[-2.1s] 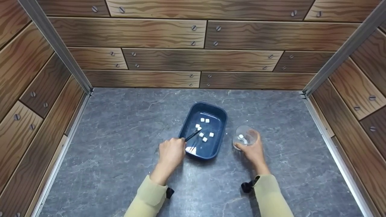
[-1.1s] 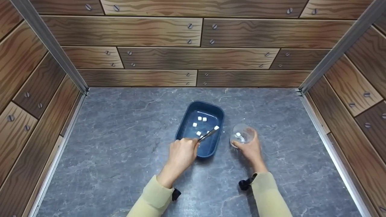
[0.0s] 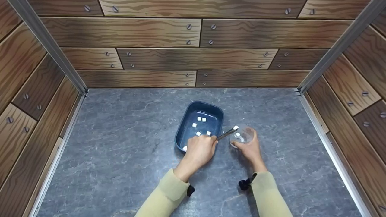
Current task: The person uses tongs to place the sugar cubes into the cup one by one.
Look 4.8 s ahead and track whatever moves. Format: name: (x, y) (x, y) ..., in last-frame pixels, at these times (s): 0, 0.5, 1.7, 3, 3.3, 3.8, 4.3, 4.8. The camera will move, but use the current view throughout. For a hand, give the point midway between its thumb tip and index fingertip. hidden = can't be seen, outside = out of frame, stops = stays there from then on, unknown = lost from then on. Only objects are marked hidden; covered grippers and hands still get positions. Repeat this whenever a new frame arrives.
black tongs: (226, 134) (229, 135) (196, 141) (194, 143) stops
left hand: (220, 145) (224, 144) (195, 149) stops

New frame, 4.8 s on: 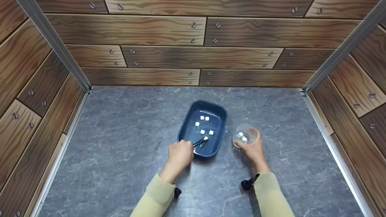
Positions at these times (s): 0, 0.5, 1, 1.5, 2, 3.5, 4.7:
black tongs: (199, 143) (198, 139) (199, 136) (207, 134) (221, 133) (208, 139) (195, 138)
white sugar cube: (206, 138) (205, 134) (207, 129) (216, 126) (231, 126) hidden hidden
left hand: (196, 151) (196, 149) (197, 146) (204, 145) (216, 144) (207, 146) (194, 147)

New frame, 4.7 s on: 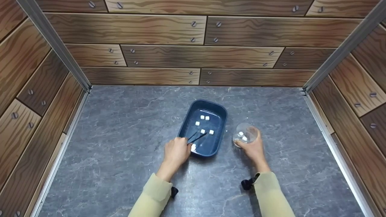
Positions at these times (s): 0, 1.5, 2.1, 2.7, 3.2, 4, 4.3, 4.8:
black tongs: (195, 138) (195, 136) (195, 135) (196, 133) (205, 130) (230, 133) (231, 135) (212, 136)
white sugar cube: (203, 131) (203, 131) (202, 129) (203, 127) (216, 122) (242, 127) hidden hidden
left hand: (195, 146) (195, 146) (194, 146) (194, 144) (204, 141) (224, 144) (225, 144) (212, 141)

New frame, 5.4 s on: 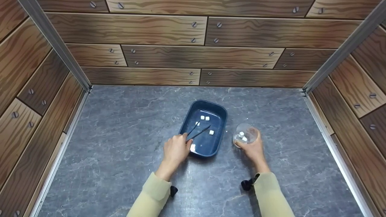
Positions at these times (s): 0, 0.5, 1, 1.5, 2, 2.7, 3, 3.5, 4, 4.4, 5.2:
black tongs: (195, 133) (193, 131) (192, 131) (193, 131) (192, 131) (192, 130) (192, 130) (192, 130) (191, 130) (192, 131) (205, 130)
white sugar cube: (198, 124) (198, 124) (198, 124) (198, 124) (198, 124) (198, 124) (198, 124) (198, 125) (198, 124) (199, 124) (215, 123)

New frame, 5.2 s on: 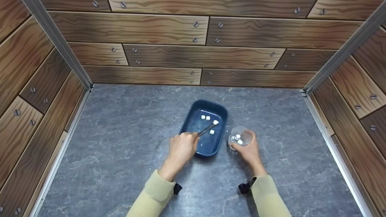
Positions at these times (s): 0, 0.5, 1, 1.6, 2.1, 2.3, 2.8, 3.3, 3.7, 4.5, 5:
black tongs: (206, 130) (218, 134) (226, 137) (213, 135) (202, 136) (202, 136) (204, 137) stops
white sugar cube: (215, 122) (230, 128) (237, 131) hidden hidden hidden hidden hidden hidden hidden hidden
left hand: (203, 140) (214, 144) (219, 147) (211, 143) (201, 144) stops

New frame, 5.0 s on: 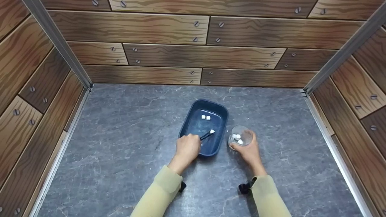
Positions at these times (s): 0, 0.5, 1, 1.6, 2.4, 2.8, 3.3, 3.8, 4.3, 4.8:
black tongs: (206, 136) (205, 136) (203, 135) (203, 134) (207, 131) (211, 131) (224, 135) (225, 135) (207, 132) (198, 128)
white sugar cube: (212, 131) (211, 131) (210, 130) (211, 128) (216, 124) (221, 123) (235, 128) hidden hidden hidden
left hand: (203, 144) (203, 144) (202, 144) (201, 143) (204, 142) (208, 142) (219, 145) (220, 144) (206, 141) (197, 138)

